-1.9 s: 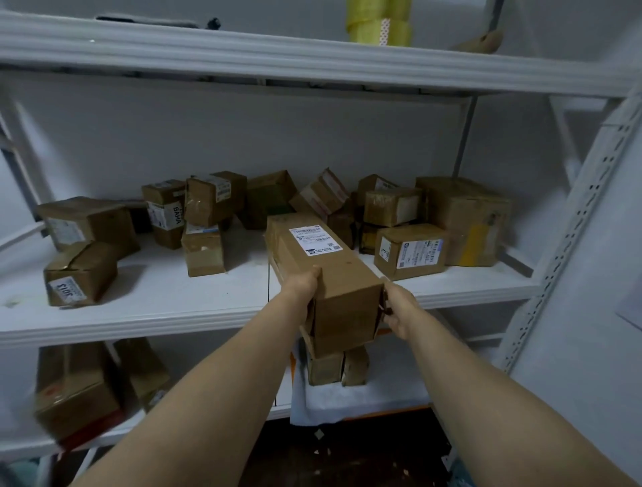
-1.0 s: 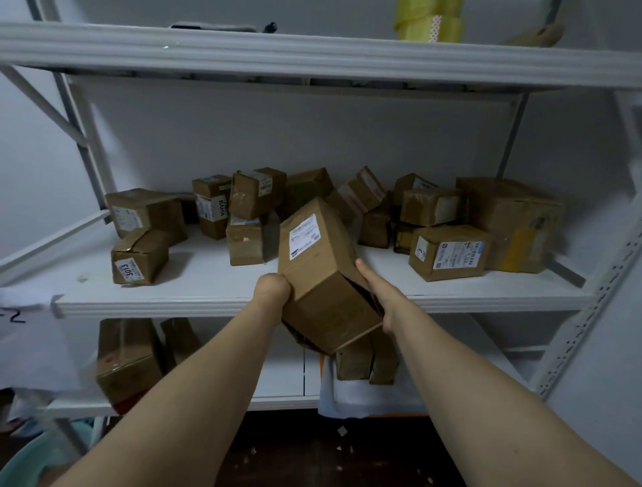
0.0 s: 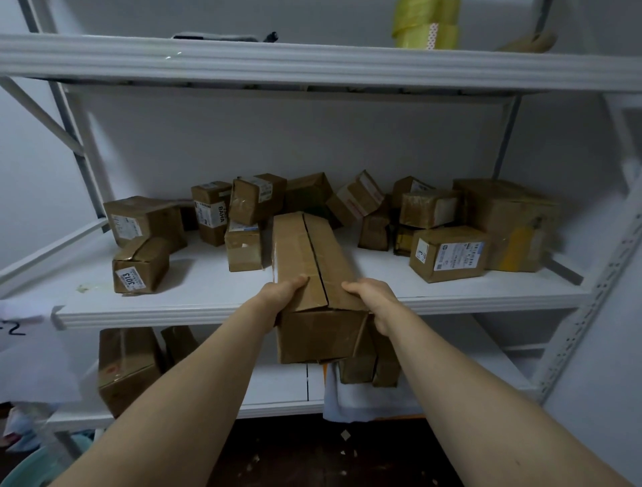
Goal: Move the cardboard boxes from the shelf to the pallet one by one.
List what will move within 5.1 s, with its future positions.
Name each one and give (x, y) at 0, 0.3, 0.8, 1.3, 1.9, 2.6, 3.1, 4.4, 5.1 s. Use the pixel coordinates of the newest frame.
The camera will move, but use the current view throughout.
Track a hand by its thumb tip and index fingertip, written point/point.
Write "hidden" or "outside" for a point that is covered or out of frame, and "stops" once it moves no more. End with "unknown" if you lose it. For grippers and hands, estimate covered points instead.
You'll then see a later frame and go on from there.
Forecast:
long cardboard box: (316, 286) (312, 290) (305, 287) (307, 282) (331, 270) (324, 283) (339, 286) (401, 400) (548, 454)
left hand: (309, 274)/(292, 292) (300, 285)/(285, 295) (328, 297)/(261, 273) (331, 274)/(272, 270) (326, 243)/(315, 270) (317, 283)/(314, 292) (333, 340)/(331, 316) (391, 304)/(378, 346) (538, 482)/(532, 398)
right hand: (343, 284)/(349, 288) (332, 291)/(343, 286) (339, 284)/(343, 300) (341, 280)/(326, 309) (356, 265)/(372, 280) (358, 280)/(348, 305) (352, 328)/(360, 321) (452, 298)/(440, 349) (616, 420)/(578, 455)

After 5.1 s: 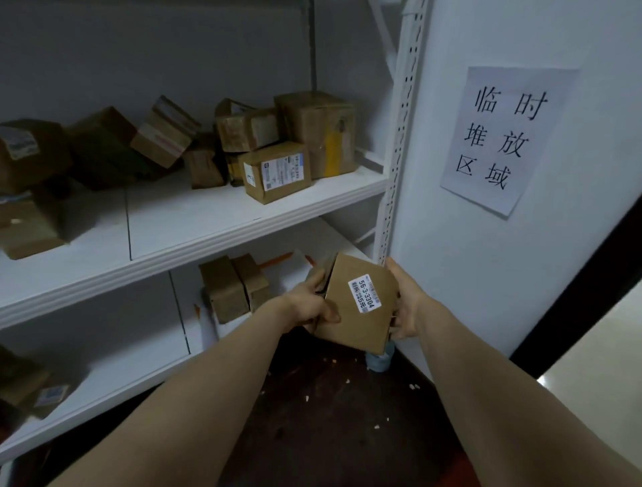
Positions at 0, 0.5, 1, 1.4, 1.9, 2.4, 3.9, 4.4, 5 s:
long cardboard box: (356, 302) (330, 281) (296, 273) (288, 273) (289, 273) (295, 278) stops
small cardboard box with white and blue label: (276, 172) (276, 172) (276, 172) (276, 172) (276, 172) (276, 172) (273, 166) (262, 159) (240, 146)
left hand: (338, 323)/(335, 267) (314, 280)/(313, 280) (296, 278)/(292, 277) (288, 281)/(282, 279) (287, 282)/(281, 288) (282, 244)/(279, 247) (270, 174)/(238, 151) (241, 181)/(233, 138) (234, 151)/(205, 156)
right hand: (382, 259)/(368, 294) (347, 276)/(347, 284) (311, 274)/(311, 271) (303, 279)/(309, 266) (304, 277)/(317, 266) (291, 237)/(293, 239) (296, 164)/(300, 158) (277, 125)/(292, 157) (268, 154)/(271, 148)

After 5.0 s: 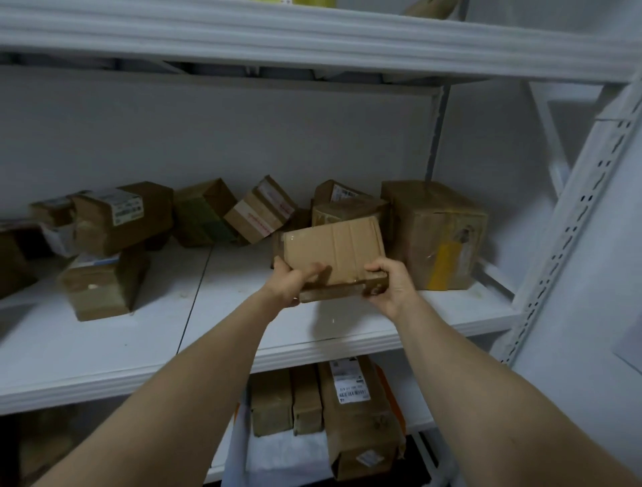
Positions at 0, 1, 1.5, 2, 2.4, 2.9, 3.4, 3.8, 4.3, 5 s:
small cardboard box with white and blue label: (332, 258) (324, 302) (293, 420) (276, 480) (277, 449) (286, 446) (286, 442) (292, 440) stops
left hand: (323, 263)/(290, 255) (288, 338)/(283, 269) (227, 456)/(240, 420) outside outside/(229, 422) (244, 475)/(255, 426) (247, 479)/(255, 435) (249, 421)/(263, 393) (285, 331)/(295, 301) (423, 220)/(413, 204)
right hand: (364, 272)/(370, 267) (342, 278)/(344, 304) (267, 447)/(290, 399) outside/(290, 452) (272, 485)/(265, 410) (287, 466)/(272, 406) (290, 454)/(284, 418) (282, 410)/(279, 385) (313, 326)/(316, 297) (464, 225)/(473, 222)

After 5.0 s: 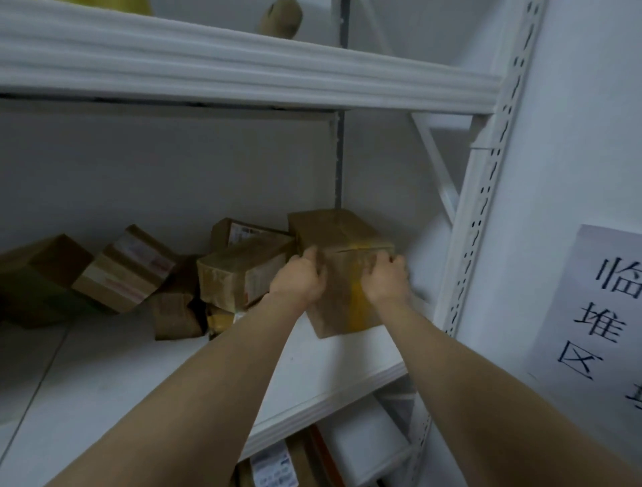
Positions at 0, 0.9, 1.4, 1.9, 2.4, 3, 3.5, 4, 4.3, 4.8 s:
large cardboard box with yellow tape: (343, 271) (359, 284) (333, 333) (314, 363) (338, 368) (316, 318) (305, 299) (267, 349) (273, 358) (320, 352)
left hand: (325, 264)/(314, 244) (331, 249)/(322, 265) (279, 305)/(273, 312) (261, 369)/(242, 372) outside/(281, 425) (277, 482)/(230, 354) (232, 445)/(193, 335) (114, 393)/(161, 407) (156, 353)/(158, 342) (298, 344)/(257, 320)
right hand: (369, 263)/(379, 257) (403, 243)/(405, 258) (383, 315)/(403, 327) (361, 389)/(361, 395) (367, 456)/(386, 418) (355, 394)/(381, 378) (331, 388)/(362, 364) (345, 379)/(338, 374) (357, 328)/(363, 316) (397, 348)/(407, 314)

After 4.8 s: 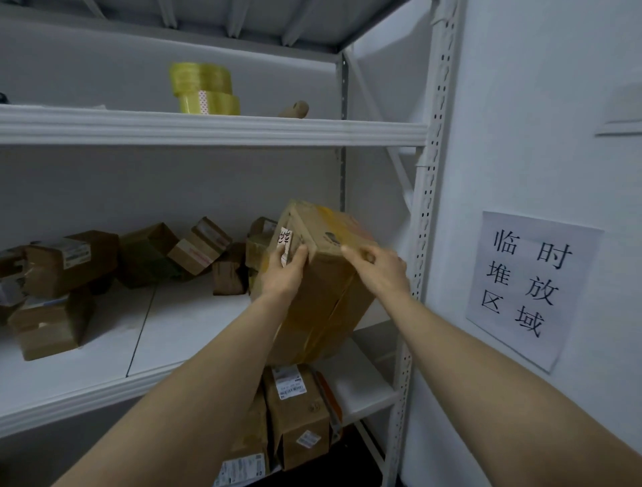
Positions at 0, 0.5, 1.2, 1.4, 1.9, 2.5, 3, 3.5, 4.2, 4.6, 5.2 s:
large cardboard box with yellow tape: (319, 283) (332, 279) (322, 278) (307, 281) (313, 300) (316, 340) (312, 301) (297, 303) (327, 323) (357, 330) (350, 368)
left hand: (303, 242)/(286, 244) (283, 283)/(271, 280) (275, 290)/(271, 290) (261, 295)/(254, 291) (276, 337)/(242, 307) (253, 281)/(254, 326) (243, 270)/(246, 288) (241, 331)/(235, 323) (264, 311)/(248, 327) (300, 350)/(296, 308) (292, 367)/(282, 366)
right hand: (344, 245)/(358, 245) (359, 252)/(375, 241) (371, 265)/(376, 264) (358, 279)/(359, 273) (374, 329)/(366, 302) (372, 293)/(374, 325) (400, 265)/(380, 292) (369, 291)/(358, 303) (405, 303)/(389, 319) (451, 326)/(422, 347) (435, 401)/(419, 376)

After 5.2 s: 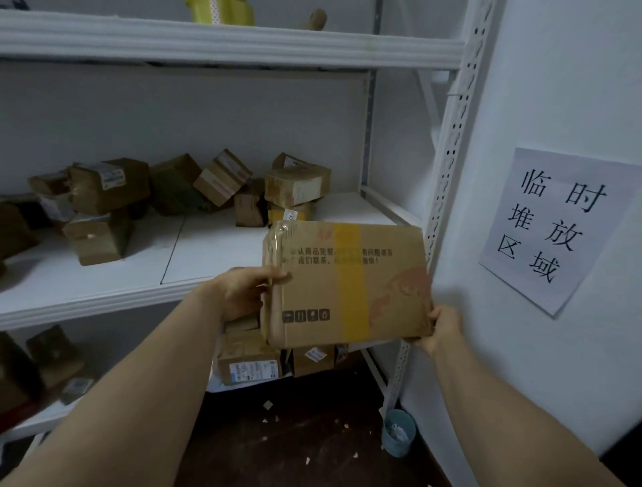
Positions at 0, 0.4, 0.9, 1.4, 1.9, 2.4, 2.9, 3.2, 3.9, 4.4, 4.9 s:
large cardboard box with yellow tape: (347, 284) (276, 312) (37, 417) outside (97, 393) (106, 374) (105, 357) (93, 353) (64, 352) hidden hidden
left hand: (293, 277)/(288, 280) (198, 333)/(214, 309) outside outside (51, 388)/(34, 414) (61, 379)/(36, 405) (81, 370)/(68, 384) (77, 370)/(72, 374) (97, 276)/(98, 279) (195, 224)/(197, 228) (272, 196)/(261, 194)
right hand: (427, 323)/(416, 302) (378, 321)/(371, 325) (183, 373)/(175, 377) (85, 392)/(121, 375) (142, 348)/(158, 328) (138, 345)/(193, 338) (108, 362)/(152, 349) (106, 358)/(144, 334) (110, 295)/(120, 294) (208, 235)/(212, 236) (289, 206)/(289, 207)

